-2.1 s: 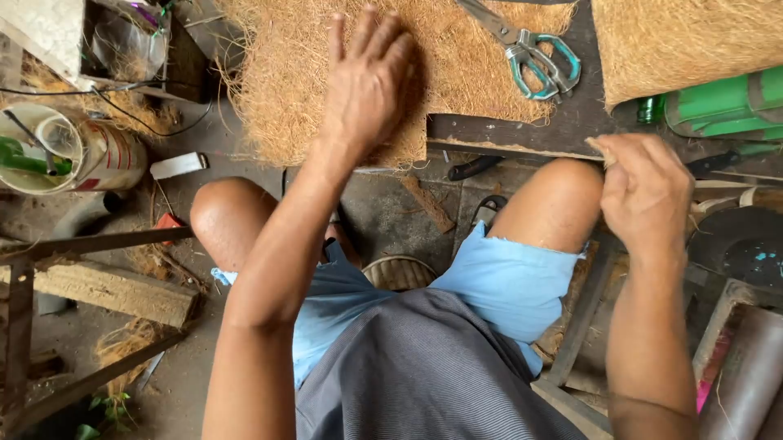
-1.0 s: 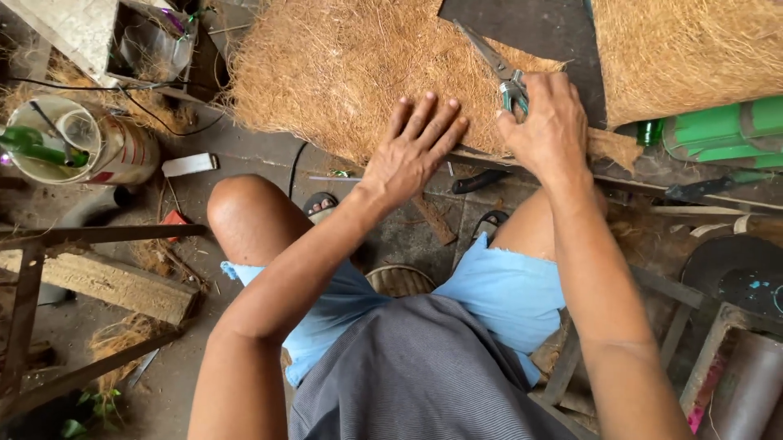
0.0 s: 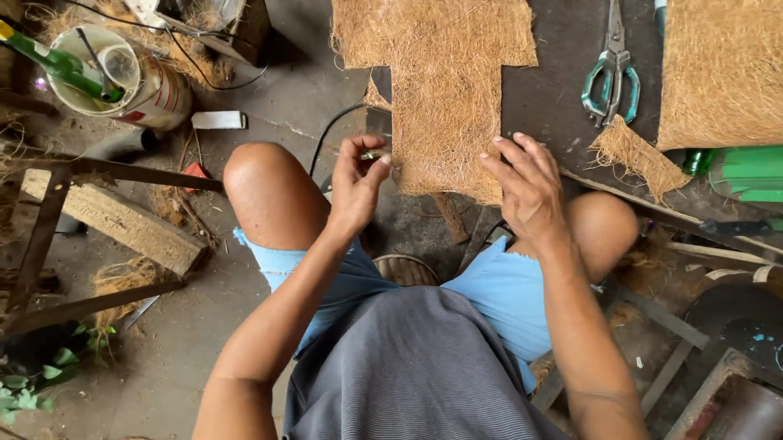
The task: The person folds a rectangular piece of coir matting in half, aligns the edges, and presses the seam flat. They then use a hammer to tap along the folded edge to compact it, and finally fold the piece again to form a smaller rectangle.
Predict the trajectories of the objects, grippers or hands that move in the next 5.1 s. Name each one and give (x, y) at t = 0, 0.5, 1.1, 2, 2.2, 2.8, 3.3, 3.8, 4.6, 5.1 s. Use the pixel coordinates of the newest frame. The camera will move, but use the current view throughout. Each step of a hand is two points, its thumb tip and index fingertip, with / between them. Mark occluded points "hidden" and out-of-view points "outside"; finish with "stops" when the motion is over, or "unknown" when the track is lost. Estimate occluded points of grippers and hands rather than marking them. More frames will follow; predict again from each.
cut brown coir mat sheet: (440, 67) (434, 71) (430, 59) (473, 62) (479, 60) (470, 62) (461, 62) (460, 68) (463, 72) (458, 75)
left hand: (386, 159)/(376, 141) (419, 186)/(410, 178) (363, 173)/(355, 172) (482, 114)/(472, 61) (469, 121)/(459, 71) (452, 118)/(436, 64) (438, 138)/(436, 97) (409, 60)/(410, 38) (400, 83)/(394, 40) (415, 143)/(404, 111)
right hand: (517, 174)/(484, 157) (467, 187)/(449, 162) (519, 35)/outside (582, 86)/(551, 103) (540, 85)/(562, 65) (518, 81)/(535, 74) (488, 100)/(485, 78) (480, 108)/(497, 76) (514, 101)/(536, 72) (527, 73)/(542, 40)

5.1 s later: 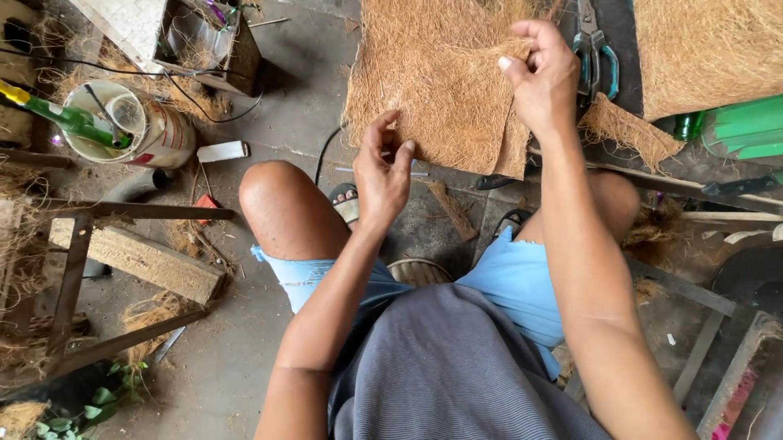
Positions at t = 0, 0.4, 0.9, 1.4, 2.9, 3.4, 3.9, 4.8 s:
cut brown coir mat sheet: (440, 73) (444, 71) (443, 70) (409, 84) (420, 89) (396, 61) (411, 74) (403, 78)
left hand: (407, 143)/(393, 114) (416, 135)/(408, 120) (409, 154)/(370, 132) (408, 142)/(395, 138) (374, 119)/(382, 125) (392, 125)/(384, 124) (435, 147)/(422, 160) (427, 154)/(418, 157)
right hand: (507, 62)/(516, 30) (508, 66)/(520, 21) (506, 57)/(527, 17) (476, 88)/(484, 60) (433, 54)/(431, 35) (535, 77)/(537, 64) (482, 136)/(506, 108) (475, 154)/(506, 109)

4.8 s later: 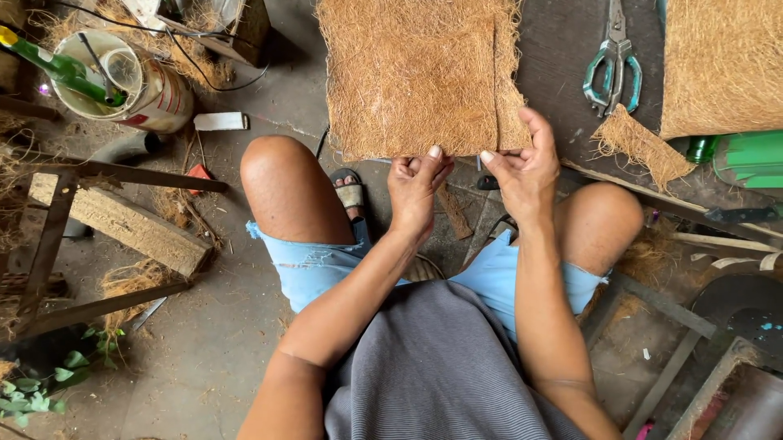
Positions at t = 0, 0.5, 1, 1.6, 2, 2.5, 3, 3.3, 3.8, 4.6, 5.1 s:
cut brown coir mat sheet: (422, 67) (421, 66) (419, 71) (451, 59) (464, 59) (462, 59) (470, 60) (463, 58) (461, 60) (459, 80) (438, 105)
left hand: (437, 150)/(426, 152) (438, 146)/(426, 153) (434, 170)/(431, 168) (421, 95)/(409, 91) (433, 75)/(421, 70) (435, 75)/(427, 68) (446, 78)/(435, 58) (430, 83)/(416, 82) (429, 83)/(419, 59) (442, 184)/(405, 157) (396, 135)/(380, 124)
right hand: (487, 155)/(525, 113) (490, 151)/(512, 123) (489, 141)/(505, 120) (510, 79)/(530, 53) (511, 85)/(534, 45) (528, 74)/(550, 35) (550, 64)/(555, 54) (523, 65)/(531, 50) (514, 77)/(530, 56) (533, 112)/(538, 110) (502, 140)/(520, 112)

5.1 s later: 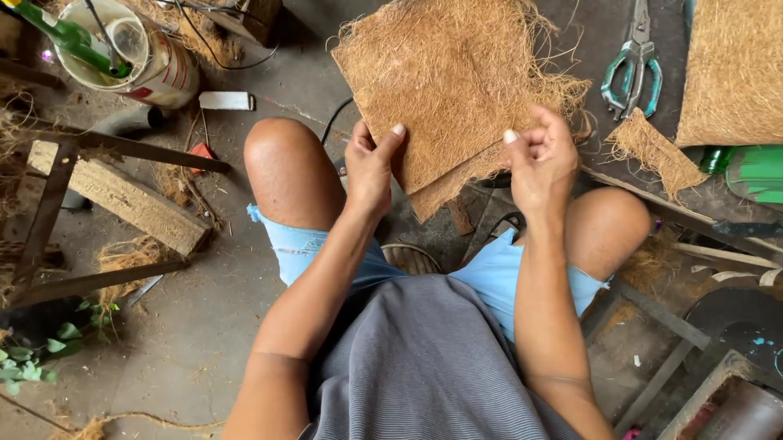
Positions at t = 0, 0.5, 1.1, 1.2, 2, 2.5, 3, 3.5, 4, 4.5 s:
cut brown coir mat sheet: (450, 95) (449, 91) (457, 83) stops
left hand: (405, 124)/(389, 112) (402, 117)/(382, 96) (394, 86)/(398, 70) (379, 72)/(394, 89) (386, 67)/(361, 39) (396, 100)/(381, 60) (381, 95)/(364, 62) (380, 87)/(377, 54) (382, 89)/(374, 56) (383, 87)/(368, 49)
right hand: (514, 136)/(534, 108) (555, 119)/(573, 96) (498, 108)/(519, 74) (485, 119)/(510, 79) (447, 85)/(470, 20) (444, 90)/(454, 42) (446, 90)/(455, 42) (469, 79)/(467, 48) (475, 80)/(472, 58) (531, 80)/(528, 68)

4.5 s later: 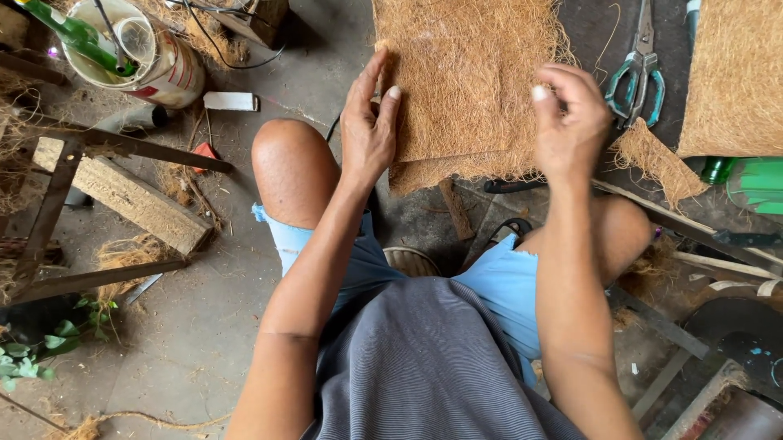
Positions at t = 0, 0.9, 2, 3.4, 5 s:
cut brown coir mat sheet: (469, 86) (476, 76) (487, 55) (454, 83) (503, 29)
left hand: (396, 90)/(382, 52) (455, 179)/(447, 153) (448, 117)/(454, 129) (424, 118)/(360, 83) (512, 5)/(488, 1)
right hand: (542, 87)/(539, 74) (506, 129)/(525, 99) (499, 96)/(514, 82) (520, 97)/(506, 23) (566, 24)/(585, 19)

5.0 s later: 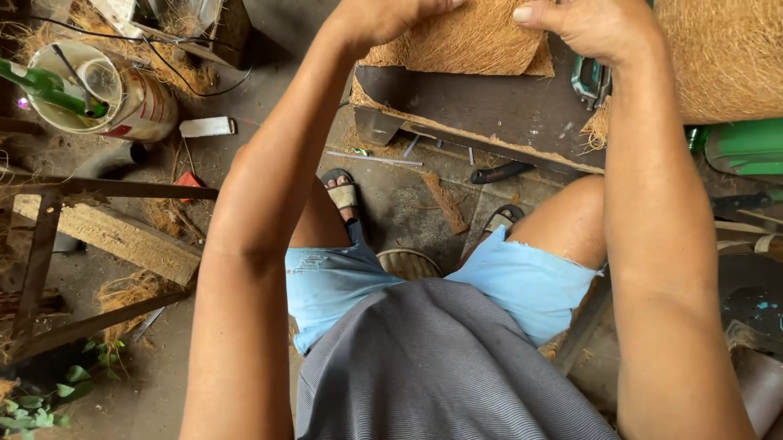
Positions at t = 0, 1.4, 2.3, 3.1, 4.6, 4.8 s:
cut brown coir mat sheet: (459, 27) outside outside outside outside (467, 4)
left hand: (461, 4)/(439, 2) outside (493, 22)/outside (497, 44)/outside (450, 24)/outside (453, 34)/(456, 14)
right hand: (522, 13)/(541, 5) outside outside outside (543, 15)/outside (542, 28)/(537, 12)

